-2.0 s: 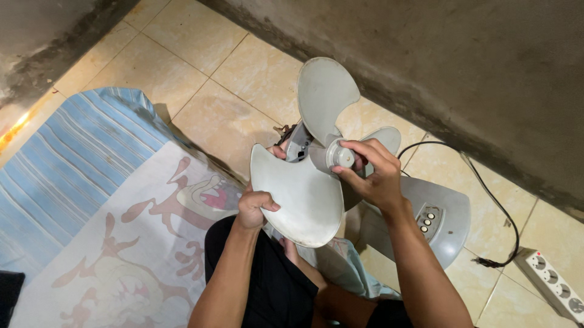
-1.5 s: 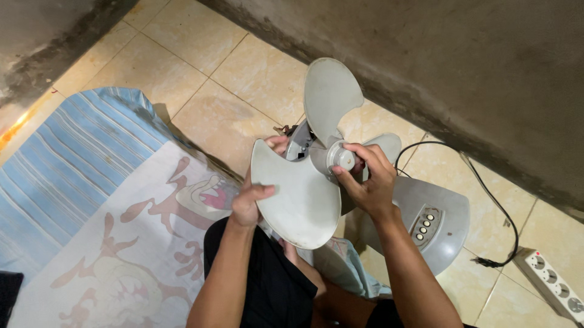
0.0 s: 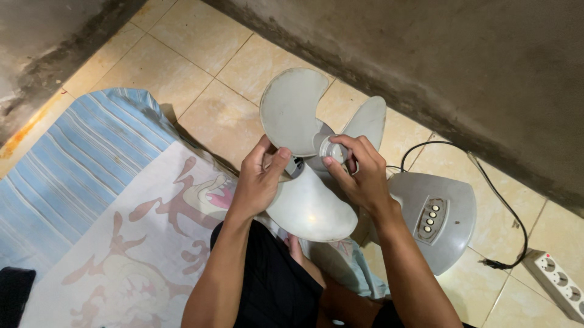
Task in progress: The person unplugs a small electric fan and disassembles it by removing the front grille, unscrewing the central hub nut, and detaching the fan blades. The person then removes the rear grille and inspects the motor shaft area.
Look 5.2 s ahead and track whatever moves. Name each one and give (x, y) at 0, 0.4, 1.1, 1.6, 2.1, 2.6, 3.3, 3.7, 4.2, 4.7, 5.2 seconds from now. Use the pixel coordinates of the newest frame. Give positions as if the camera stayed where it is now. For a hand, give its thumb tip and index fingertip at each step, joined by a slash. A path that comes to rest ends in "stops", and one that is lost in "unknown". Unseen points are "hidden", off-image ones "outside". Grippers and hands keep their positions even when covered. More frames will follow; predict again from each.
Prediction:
left hand: (286, 149)/(289, 130) (287, 151)/(287, 133) (300, 165)/(293, 143) (294, 167)/(286, 144) (299, 174)/(289, 149) (300, 179)/(290, 149) (298, 180)/(288, 152) (302, 184)/(290, 151) (302, 184)/(290, 151) (301, 186)/(288, 154) (302, 189)/(290, 153)
right hand: (326, 160)/(332, 139) (326, 159)/(335, 138) (324, 153)/(338, 138) (330, 164)/(323, 138) (324, 167)/(326, 139) (322, 170)/(328, 141) (317, 168)/(331, 137) (329, 166)/(324, 144) (320, 173)/(332, 142) (336, 170)/(317, 147) (332, 167)/(326, 142)

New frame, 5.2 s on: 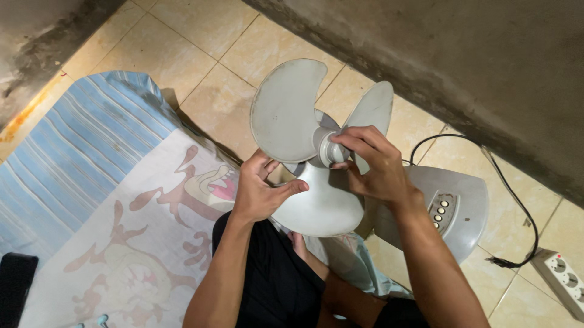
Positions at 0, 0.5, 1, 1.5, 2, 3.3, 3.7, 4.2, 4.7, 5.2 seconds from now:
right hand: (340, 163)/(334, 138) (329, 169)/(333, 135) (338, 165)/(330, 145) (330, 160)/(337, 135) (347, 169)/(327, 154) (350, 171)/(329, 159) (337, 167)/(331, 148) (330, 162)/(337, 140) (349, 177)/(330, 158) (340, 170)/(333, 148)

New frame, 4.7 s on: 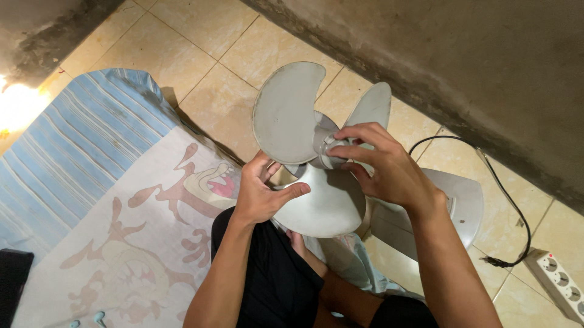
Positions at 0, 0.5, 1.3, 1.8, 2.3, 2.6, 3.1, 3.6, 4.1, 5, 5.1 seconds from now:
right hand: (349, 173)/(330, 154) (340, 166)/(333, 145) (347, 173)/(328, 151) (333, 166)/(332, 143) (330, 176)/(334, 139) (347, 170)/(328, 156) (332, 164)/(338, 140) (331, 172)/(341, 134) (340, 173)/(336, 144) (339, 178)/(348, 135) (345, 176)/(343, 136)

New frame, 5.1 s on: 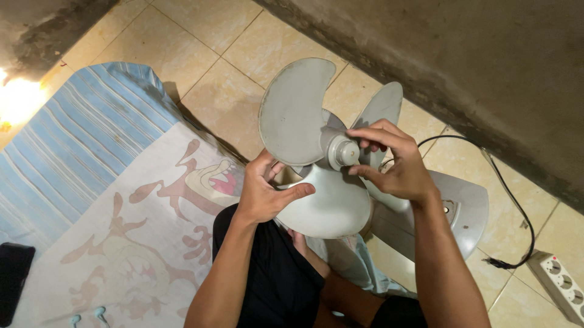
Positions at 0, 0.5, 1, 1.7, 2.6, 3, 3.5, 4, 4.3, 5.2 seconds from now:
right hand: (348, 175)/(347, 134) (346, 169)/(344, 141) (336, 170)/(362, 146) (346, 176)/(349, 143) (337, 178)/(363, 145) (351, 175)/(346, 145) (343, 177)/(353, 143) (337, 181)/(357, 143) (348, 176)/(345, 142) (343, 172)/(357, 147)

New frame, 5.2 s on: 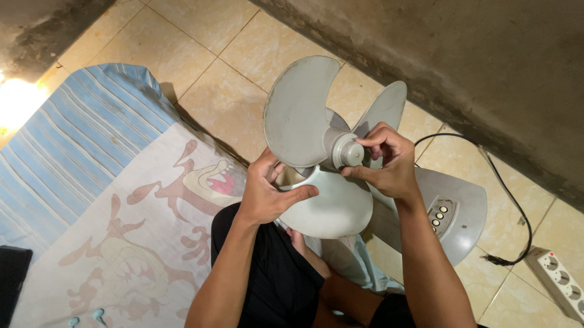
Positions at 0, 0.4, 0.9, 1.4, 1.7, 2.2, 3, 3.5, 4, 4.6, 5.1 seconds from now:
right hand: (343, 172)/(357, 147) (341, 177)/(358, 140) (347, 177)/(348, 145) (343, 175)/(354, 143) (340, 175)/(357, 143) (349, 172)/(346, 144) (343, 174)/(358, 144) (351, 174)/(354, 135) (346, 172)/(351, 143) (347, 169)/(360, 148) (352, 174)/(347, 142)

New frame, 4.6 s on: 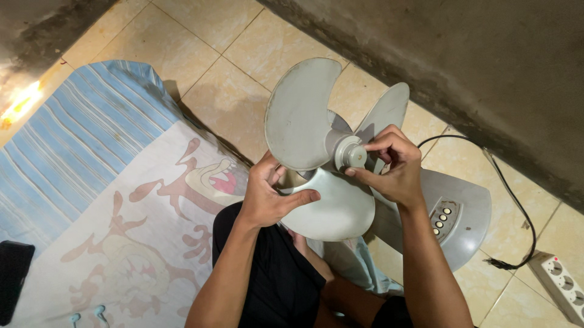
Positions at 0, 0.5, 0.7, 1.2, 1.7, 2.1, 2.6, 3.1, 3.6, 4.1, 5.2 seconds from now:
right hand: (349, 171)/(363, 150) (355, 176)/(350, 144) (352, 173)/(352, 145) (347, 176)/(362, 147) (353, 178)/(352, 141) (349, 178)/(356, 144) (343, 178)/(360, 144) (349, 179)/(352, 149) (344, 179)/(362, 144) (355, 182)/(355, 146) (351, 186)/(366, 137)

